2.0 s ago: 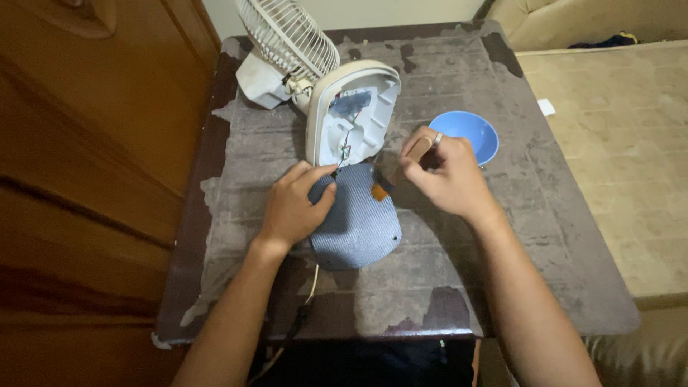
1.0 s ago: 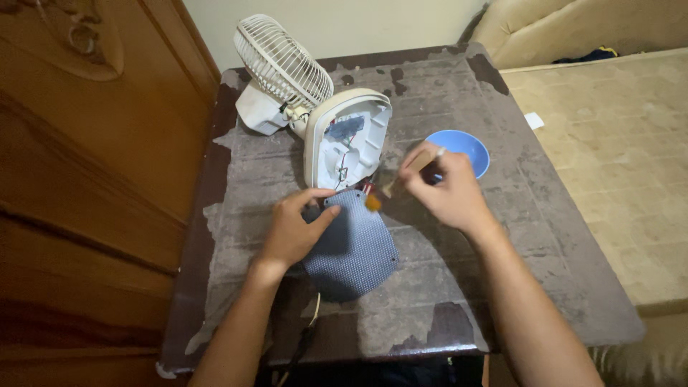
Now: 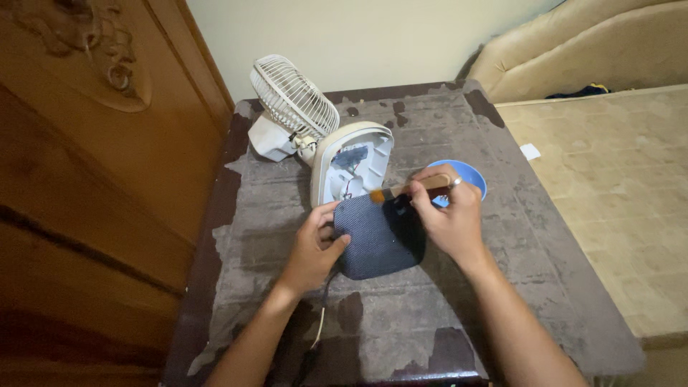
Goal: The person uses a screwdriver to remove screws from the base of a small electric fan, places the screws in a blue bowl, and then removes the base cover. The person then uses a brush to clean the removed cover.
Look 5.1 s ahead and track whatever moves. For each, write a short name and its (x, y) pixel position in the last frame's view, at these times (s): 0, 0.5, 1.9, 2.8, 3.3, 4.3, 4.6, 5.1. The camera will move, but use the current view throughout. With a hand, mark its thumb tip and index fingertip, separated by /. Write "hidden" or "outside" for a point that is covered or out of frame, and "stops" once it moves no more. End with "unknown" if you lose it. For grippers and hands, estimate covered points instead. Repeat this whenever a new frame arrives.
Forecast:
wooden-handled brush: (410, 188) (394, 192) (398, 190) (409, 187) (383, 200) (386, 198) (401, 192) (391, 197)
left hand: (347, 236)/(340, 204) (351, 237)/(340, 194) (349, 242)/(337, 199) (348, 242)/(336, 202) (346, 242)/(333, 201) (346, 243)/(334, 202) (346, 243)/(333, 203) (341, 235)/(326, 220)
right hand: (413, 184)/(417, 180) (399, 191)/(403, 186) (402, 187)/(405, 183) (410, 180)/(414, 181) (388, 196)/(391, 192) (388, 195)/(393, 191) (402, 187)/(406, 185) (398, 193)/(401, 189)

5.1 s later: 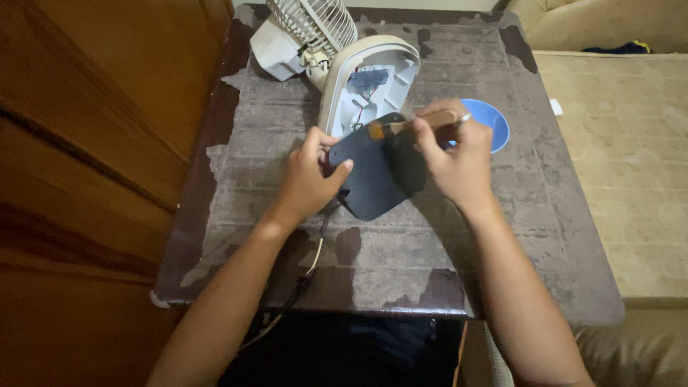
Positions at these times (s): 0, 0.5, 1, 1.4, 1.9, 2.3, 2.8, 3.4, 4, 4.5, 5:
dark textured fan base cover: (377, 167) (376, 184) stops
wooden-handled brush: (413, 124) (406, 130) (406, 128) (403, 129) (403, 127) (401, 130) (397, 133) (399, 133) (398, 133) (404, 128) (394, 138)
left hand: (350, 162)/(335, 145) (346, 159)/(338, 153) (345, 163)/(350, 145) (340, 161)/(346, 145) (347, 161)/(348, 143) (347, 161)/(348, 144) (347, 162)/(347, 145) (348, 161)/(348, 143) stops
right hand: (421, 120)/(426, 115) (408, 128)/(414, 124) (407, 128)/(412, 122) (404, 127)/(409, 121) (406, 125)/(409, 121) (401, 129)/(407, 124) (398, 130)/(403, 126) (401, 128)/(404, 125) (401, 129)/(405, 125) (407, 129)/(411, 130) (399, 137)/(402, 133)

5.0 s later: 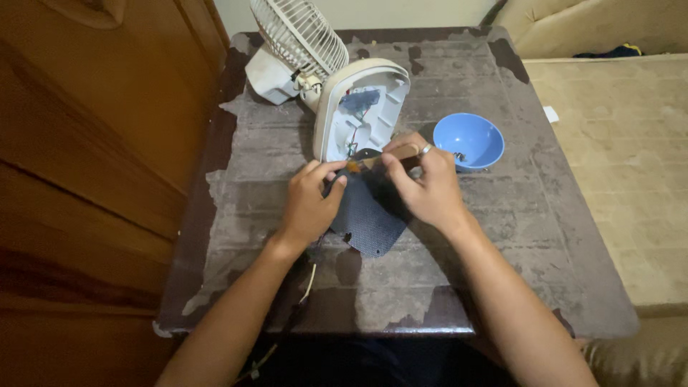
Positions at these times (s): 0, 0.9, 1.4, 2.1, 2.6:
wooden-handled brush: (384, 159) (401, 150) (422, 167) stops
right hand: (389, 158)/(391, 153) (408, 149)/(405, 145) (430, 170)/(428, 164) (429, 167)/(427, 160) (425, 171)/(425, 166)

